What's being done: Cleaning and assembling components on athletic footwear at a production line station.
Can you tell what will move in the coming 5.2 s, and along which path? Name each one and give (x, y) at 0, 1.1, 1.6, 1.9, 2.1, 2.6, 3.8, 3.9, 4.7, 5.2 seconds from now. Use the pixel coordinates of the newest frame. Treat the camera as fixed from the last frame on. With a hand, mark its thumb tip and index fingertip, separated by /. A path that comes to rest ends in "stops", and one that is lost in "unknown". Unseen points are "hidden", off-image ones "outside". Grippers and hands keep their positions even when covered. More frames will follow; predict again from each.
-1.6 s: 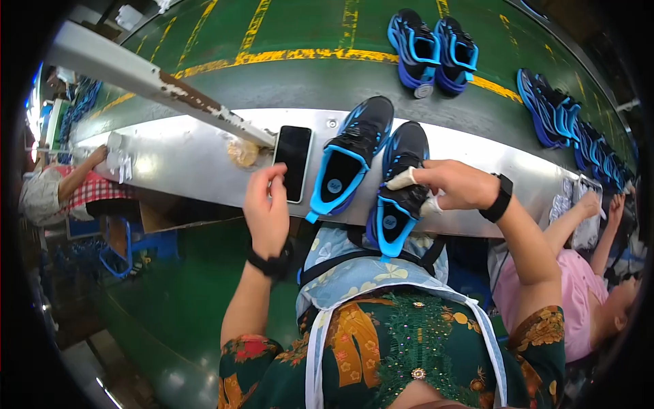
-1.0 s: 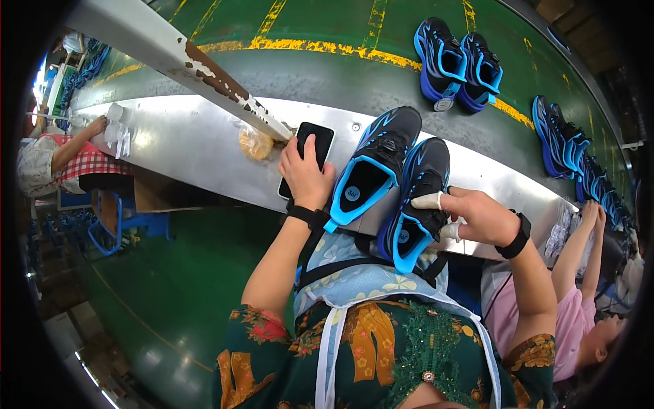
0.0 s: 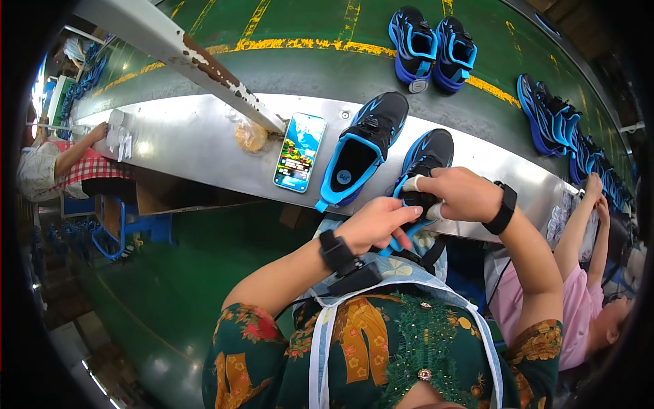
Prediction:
black and blue sneaker with lacing dial: (364, 148) (364, 148) (370, 141) (369, 138) (373, 135) (389, 175) (391, 186) (391, 185) (395, 186) (397, 188)
black and blue sneaker with lacing dial: (422, 174) (420, 178) (419, 192) (419, 192) (419, 192) (434, 193) (438, 201) stops
left hand: (415, 213)/(415, 221) (410, 225)/(418, 228) (344, 161)/(344, 167) (364, 163)/(362, 178) (368, 165)/(368, 182) (383, 235)/(388, 228) (391, 208)/(404, 192) stops
right hand: (438, 209)/(414, 187) (453, 217)/(436, 185) (383, 155)/(362, 139) (390, 167)/(356, 133) (385, 152)/(387, 141) (447, 227)/(437, 196) (438, 218)/(446, 197) (439, 218)/(446, 196) (432, 216)/(446, 197) (438, 224)/(442, 197)

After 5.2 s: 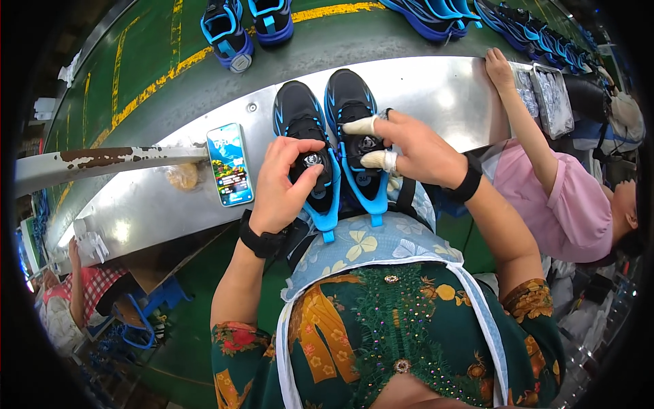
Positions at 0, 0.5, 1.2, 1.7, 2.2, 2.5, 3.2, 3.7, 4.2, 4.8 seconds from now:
black and blue sneaker with lacing dial: (358, 141) (361, 138) (366, 133) (369, 131) (373, 129) (374, 127) (377, 130) stops
left hand: (316, 170)/(317, 149) (339, 191)/(351, 189) (364, 167)/(378, 165) (368, 166)/(384, 163) (372, 167)/(385, 167) (371, 168)/(385, 166) (378, 166)/(391, 162) (384, 165)/(395, 165) stops
right hand: (367, 162)/(357, 135) (385, 160)/(365, 132) (382, 156)/(359, 143) (389, 163)/(368, 147) (387, 166)/(375, 154) (398, 160)/(370, 142) (386, 161)/(376, 133) (403, 156)/(379, 133) (402, 160)/(378, 138) (379, 154)/(383, 132)

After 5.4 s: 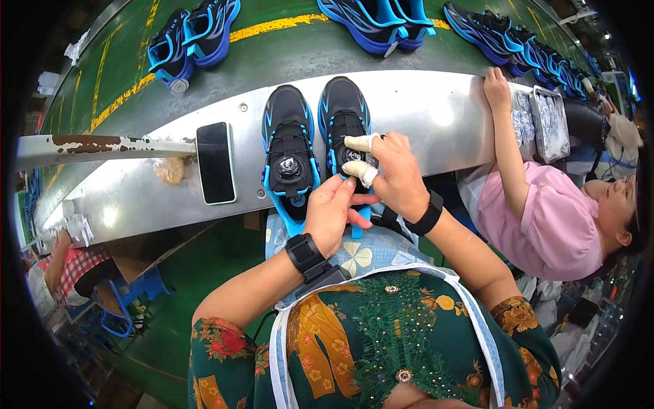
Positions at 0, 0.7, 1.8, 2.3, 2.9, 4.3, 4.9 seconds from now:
left hand: (355, 178)/(365, 176) (349, 199)/(362, 196) (298, 192)/(310, 197) (293, 194)/(308, 195) (295, 193)/(310, 196) (280, 202)/(305, 213) (284, 194)/(305, 196)
right hand: (353, 167)/(352, 145) (338, 111)/(331, 95) (307, 179)/(309, 159) (294, 190)/(291, 165) (295, 181)/(293, 157) (300, 186)/(290, 164) (309, 181)/(286, 159)

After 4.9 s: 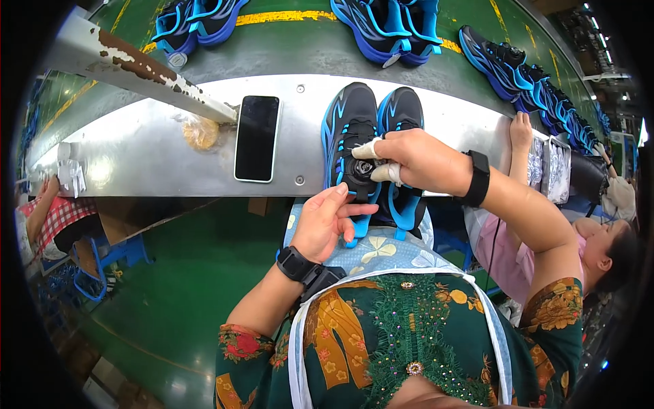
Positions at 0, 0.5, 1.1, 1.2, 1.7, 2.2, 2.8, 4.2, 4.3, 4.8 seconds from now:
black and blue sneaker with lacing dial: (352, 155) (351, 142) stops
black and blue sneaker with lacing dial: (402, 148) (402, 148) (403, 155) (410, 157) (414, 152) (408, 145) (410, 145) (411, 146) (411, 147) (406, 145)
left hand: (340, 184)/(357, 190) (334, 195)/(345, 196) (385, 193)/(375, 145) (384, 196)/(376, 148) (394, 184)/(401, 189) (395, 179)/(404, 184) (401, 179)/(410, 183) (394, 172)/(401, 183) (393, 172)/(400, 184) (390, 165)/(397, 173)
right hand: (375, 177)/(357, 151) (424, 137)/(412, 123) (401, 177)/(403, 151) (408, 175)/(409, 153) (421, 175)/(408, 146) (405, 178)/(406, 152) (410, 181)/(407, 155) (412, 178)/(404, 146) (412, 179)/(405, 147) (419, 183)/(409, 153)

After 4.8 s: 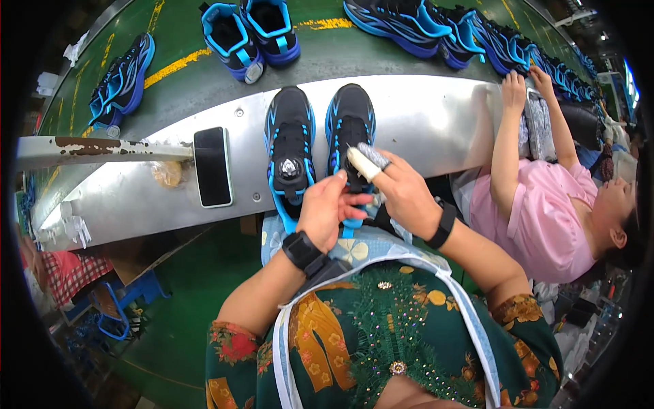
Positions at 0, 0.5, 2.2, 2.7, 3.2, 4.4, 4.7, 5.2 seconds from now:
black and blue sneaker with lacing dial: (290, 153) (290, 153) (178, 36) (178, 46) stops
black and blue sneaker with lacing dial: (350, 148) (355, 160) (225, 41) stops
black and blue sneaker with lacing dial: (231, 42) (231, 42) (362, 67) (314, 103) (314, 103) (329, 145) (333, 142) (358, 140)
black and blue sneaker with lacing dial: (272, 30) (272, 30) (414, 64) (356, 126) (361, 132) (387, 161) stops
left hand: (342, 171)/(355, 175) (348, 175)/(358, 187) (202, 52)/(195, 52) (345, 203)/(351, 196) (358, 180)/(362, 184) (305, 170)/(302, 167) (330, 165)/(337, 177) (344, 159)/(345, 141)
right hand: (377, 183)/(356, 156) (338, 139)/(327, 117) (389, 113)/(385, 101) (407, 155)/(381, 113) (383, 155)/(349, 147) (341, 147)/(310, 146) (352, 151)/(311, 137) (403, 185)/(383, 161)

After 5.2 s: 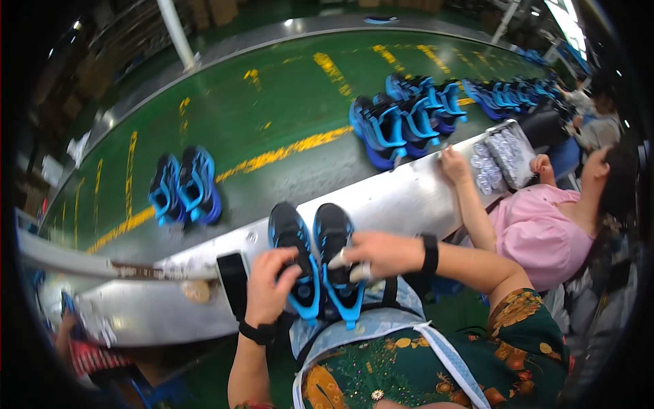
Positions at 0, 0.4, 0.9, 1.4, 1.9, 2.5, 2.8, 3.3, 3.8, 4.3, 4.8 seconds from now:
black and blue sneaker with lacing dial: (294, 259) (301, 252) (311, 253) (318, 255) (322, 250) (330, 247) (331, 244) (340, 239) (340, 236) (348, 241) (340, 241)
black and blue sneaker with lacing dial: (339, 262) (344, 254) (350, 256) (357, 255) (361, 252) (366, 249) (368, 247) (381, 246) stops
left hand: (297, 271)/(295, 258) (300, 270)/(298, 252) (314, 268)/(312, 248) (321, 265)/(317, 244) (326, 262)/(323, 238) (329, 263)/(326, 238) (335, 261)/(331, 231) (335, 273)/(329, 243) (336, 261)/(320, 234) (353, 269)/(339, 253) (350, 269)/(350, 248)
right hand: (354, 279)/(331, 265) (343, 278)/(341, 260) (351, 271)/(351, 255) (358, 265)/(372, 248) (368, 276)/(369, 254) (373, 269)/(373, 251) (378, 260)/(372, 241) (326, 231)/(325, 215) (332, 228)/(328, 212) (336, 227)/(337, 217) (347, 216)/(335, 202)

